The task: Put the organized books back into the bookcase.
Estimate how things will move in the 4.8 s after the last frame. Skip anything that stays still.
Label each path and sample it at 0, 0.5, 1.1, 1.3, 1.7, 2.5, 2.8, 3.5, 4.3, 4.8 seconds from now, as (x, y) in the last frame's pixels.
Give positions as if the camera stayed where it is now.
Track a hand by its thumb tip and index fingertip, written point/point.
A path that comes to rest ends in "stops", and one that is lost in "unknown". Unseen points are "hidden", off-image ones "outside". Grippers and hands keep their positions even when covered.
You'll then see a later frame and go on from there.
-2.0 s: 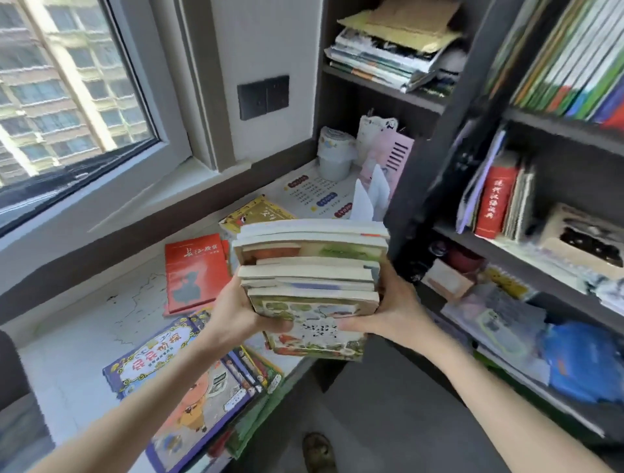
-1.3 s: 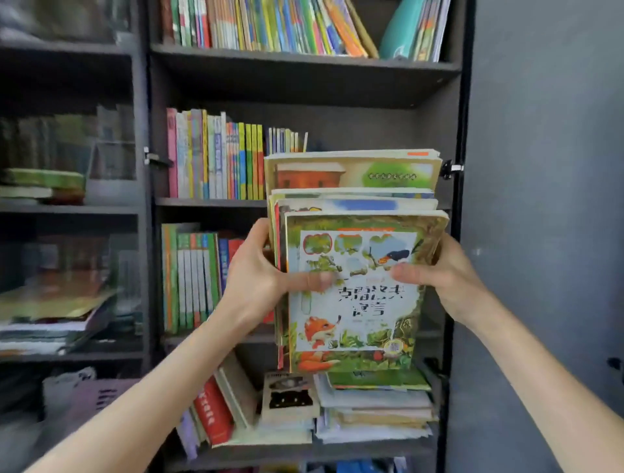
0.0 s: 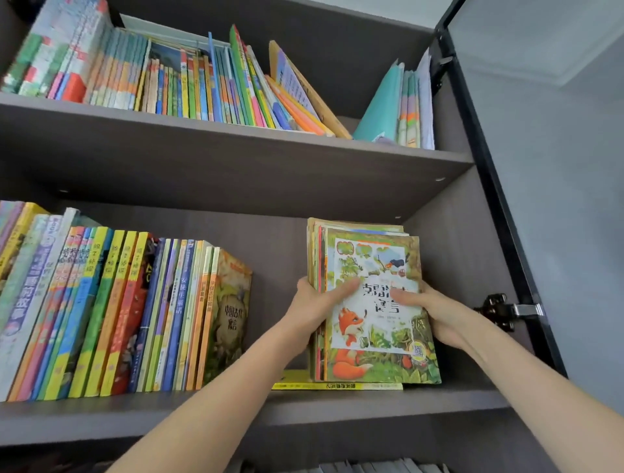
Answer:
stack of books with fox cover: (372, 304) (383, 300) (410, 283) (411, 282) (412, 274) (415, 261) (391, 285) (360, 315) (332, 316) (336, 310)
bunch of tall books with olive illustrated cover: (353, 225) (370, 224) (372, 210) (375, 210) (375, 203) (384, 187) (344, 221) (338, 243) (297, 305) (306, 304)
blue book with yellow spine: (331, 383) (327, 378) (308, 354) (301, 347) (292, 338) (298, 314) (281, 281) (241, 312) (237, 305) (237, 305)
left hand: (362, 283)/(330, 282) (327, 380)/(312, 377) (284, 344)/(278, 340) (281, 330)/(276, 327) (262, 315)/(258, 316) (265, 285)/(259, 287) (252, 271)/(248, 287) (252, 301)/(235, 316) (333, 280)/(295, 284) (325, 279)/(315, 276)
right hand: (383, 299)/(379, 278) (393, 293)/(402, 262) (426, 277)/(435, 263) (427, 273)/(431, 262) (425, 267)/(420, 261) (434, 255)/(425, 252) (405, 272)/(403, 259) (366, 305)/(361, 287) (326, 279)/(338, 272) (314, 309)/(330, 274)

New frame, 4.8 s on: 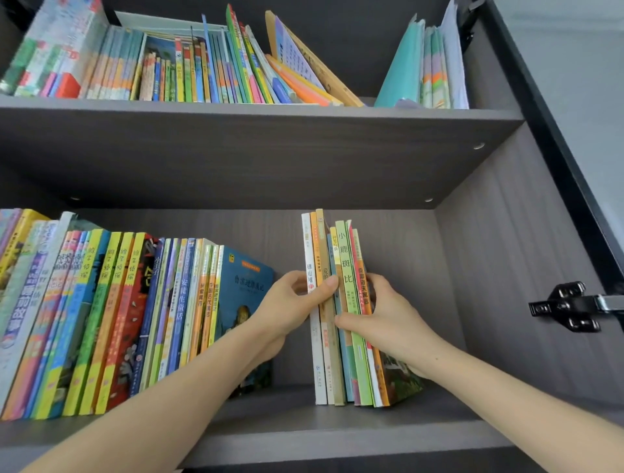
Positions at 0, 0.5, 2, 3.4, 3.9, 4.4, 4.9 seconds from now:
stack of books with fox cover: (355, 314) (364, 315) (242, 318) (246, 333) stops
bunch of tall books with olive illustrated cover: (320, 307) (320, 308) (19, 196) (318, 300) (72, 203) outside outside
left hand: (340, 277)/(330, 274) (329, 286)/(330, 280) outside (298, 284)/(258, 290) (49, 207)/outside outside outside
right hand: (329, 314)/(347, 271) (335, 311)/(361, 278) (204, 356)/(252, 271) (341, 279)/(337, 281) (267, 240)/(277, 222) (183, 249)/(211, 237) (185, 253)/(198, 242)

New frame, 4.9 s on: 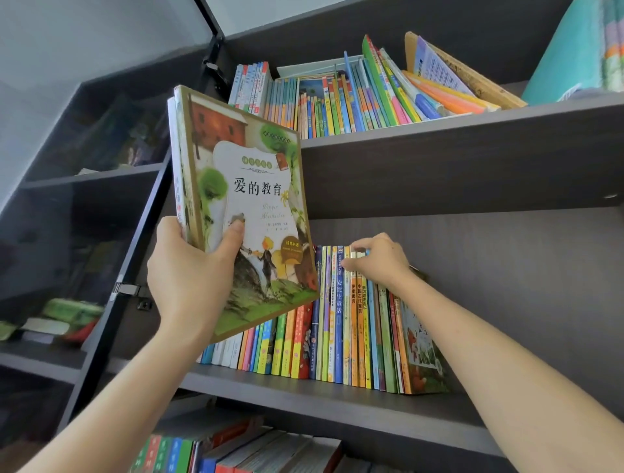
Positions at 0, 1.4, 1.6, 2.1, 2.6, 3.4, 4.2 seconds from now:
stack of books with fox cover: (400, 336) (408, 339) (414, 344) (438, 351) (447, 358) (440, 357) (405, 343)
bunch of tall books with olive illustrated cover: (249, 213) (257, 201) (275, 213) (327, 240) (367, 300) (363, 290) (173, 236)
blue book with yellow spine: (367, 327) (381, 330) (385, 336) (414, 345) (423, 349) (417, 350) (379, 345)
bunch of thin blue, purple and orange books: (338, 317) (343, 318) (350, 320) (394, 334) (403, 333) (400, 331) (349, 316)
left hand: (240, 216)/(207, 227) (249, 203)/(214, 216) (268, 214)/(233, 230) (322, 242)/(294, 257) (370, 294)/(343, 293) (360, 287)/(345, 289) (149, 233)/(126, 247)
right hand: (339, 258)/(346, 249) (343, 256)/(359, 247) (353, 274)/(389, 221) (383, 270)/(430, 223) (391, 267)/(436, 226) (379, 265)/(421, 234) (347, 261)/(379, 243)

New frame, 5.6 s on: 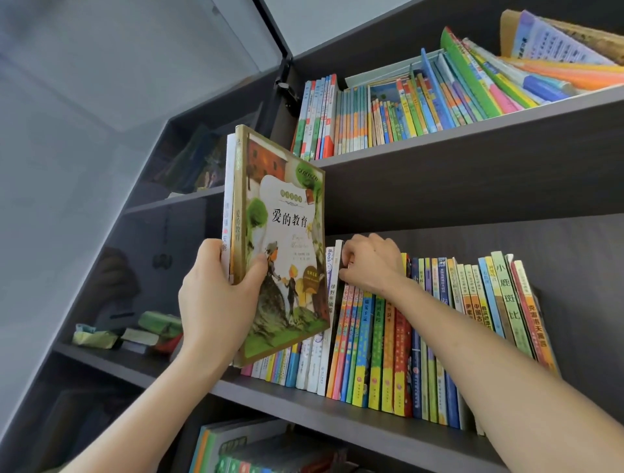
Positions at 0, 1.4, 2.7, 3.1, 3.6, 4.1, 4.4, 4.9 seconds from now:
bunch of tall books with olive illustrated cover: (278, 244) (265, 245) (282, 250) (309, 247) (290, 220) (361, 244) (362, 261) (337, 227)
bunch of thin blue, purple and orange books: (444, 336) (444, 336) (466, 345) (552, 346) (574, 346) (602, 326) stops
bunch of colorful books with yellow-tipped spines: (371, 341) (375, 343) (385, 341) (403, 347) (412, 346) stops
left hand: (261, 248)/(240, 260) (246, 254)/(228, 260) (266, 260)/(248, 239) (286, 255)/(264, 238) (286, 230)/(262, 222) (349, 257)/(331, 240) (349, 307)/(332, 281) (331, 272)/(299, 247)
right hand: (338, 264)/(345, 263) (324, 288)/(342, 282) (353, 280)/(355, 281) (355, 267)/(367, 263) (398, 292)/(385, 293) (398, 289)/(385, 286) (399, 290)/(389, 287) (396, 292)/(383, 280)

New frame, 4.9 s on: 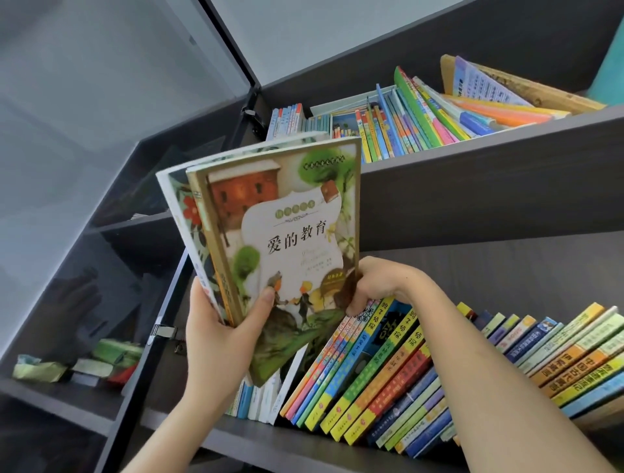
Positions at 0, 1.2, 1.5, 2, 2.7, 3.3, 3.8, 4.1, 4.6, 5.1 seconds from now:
bunch of tall books with olive illustrated cover: (278, 249) (210, 240) (262, 238) (263, 248) (284, 256) (322, 294) (322, 288) (329, 296) (312, 308) (297, 325)
bunch of colorful books with yellow-tipped spines: (361, 369) (360, 365) (359, 368) (359, 363) (360, 364) (360, 368) (360, 373) (359, 382) (354, 362) (346, 352)
left hand: (271, 294)/(239, 269) (207, 254)/(183, 240) (254, 257)/(233, 246) (251, 258)/(232, 250) (280, 268)/(260, 253) (315, 297)/(291, 293) (307, 297)/(289, 297) (311, 298)/(293, 308) (307, 312)/(286, 320) (298, 347)/(288, 354)
right hand: (350, 313)/(339, 300) (342, 227)/(320, 258) (327, 229)/(319, 264) (364, 217)/(351, 242) (366, 233)/(369, 259) (377, 229)/(374, 254) (366, 372)/(324, 292) (397, 391)/(319, 333) (381, 326)/(322, 325) (353, 312)/(303, 312)

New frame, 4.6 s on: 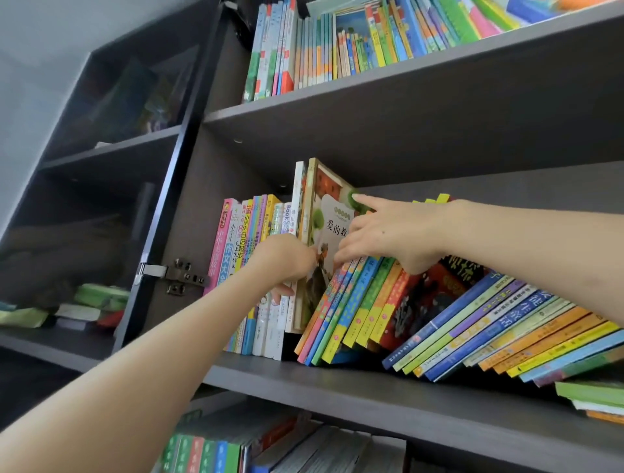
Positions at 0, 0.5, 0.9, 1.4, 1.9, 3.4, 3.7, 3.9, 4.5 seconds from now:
stack of books with fox cover: (595, 398) (595, 398) (595, 398) (595, 398) outside hidden outside (605, 336) (602, 349)
bunch of tall books with olive illustrated cover: (317, 244) (301, 263) (296, 298) (307, 249) stops
blue book with yellow spine: (561, 349) (561, 349) (561, 349) (561, 349) outside (457, 328) (454, 336) (454, 335) (462, 325)
bunch of thin blue, purple and orange books: (483, 327) (483, 327) (483, 327) (483, 327) (482, 295) (407, 315) (408, 320) (409, 324) (417, 318)
bunch of colorful books with yellow-tipped spines: (363, 297) (354, 289) (350, 290) (355, 289) (356, 262) stops
left hand: (311, 249)/(287, 259) (303, 285)/(291, 292) (336, 189)/(326, 165) (454, 225)/(414, 209) outside (493, 242)/(479, 204) (488, 245)/(474, 212) (490, 243)/(475, 211) (478, 218)/(484, 212)
right hand: (394, 261)/(329, 261) (362, 247)/(307, 248) (392, 259)/(346, 216) outside outside unknown

